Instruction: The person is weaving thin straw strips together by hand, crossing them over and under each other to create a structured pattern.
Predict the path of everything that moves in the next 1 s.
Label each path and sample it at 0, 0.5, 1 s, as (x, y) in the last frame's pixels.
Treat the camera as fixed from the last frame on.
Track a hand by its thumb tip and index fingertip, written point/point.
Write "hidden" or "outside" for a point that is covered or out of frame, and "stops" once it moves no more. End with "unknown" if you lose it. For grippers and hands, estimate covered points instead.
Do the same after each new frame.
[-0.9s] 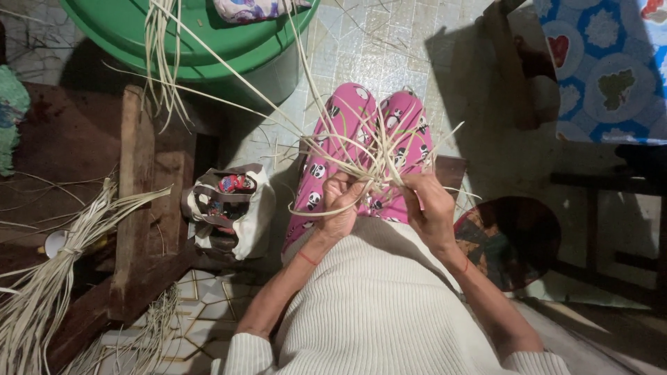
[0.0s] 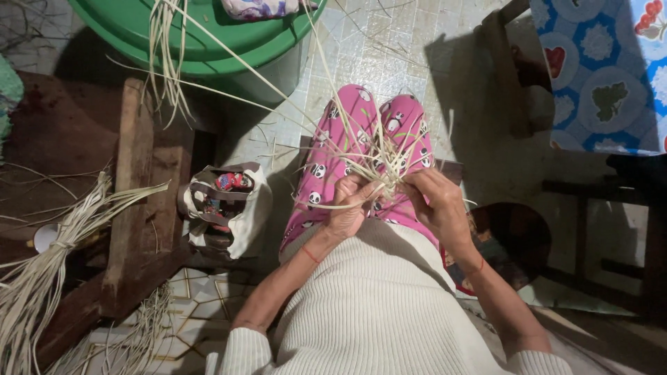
right hand: (403, 185)/(402, 184) (400, 189)/(398, 189) (392, 195)/(389, 197)

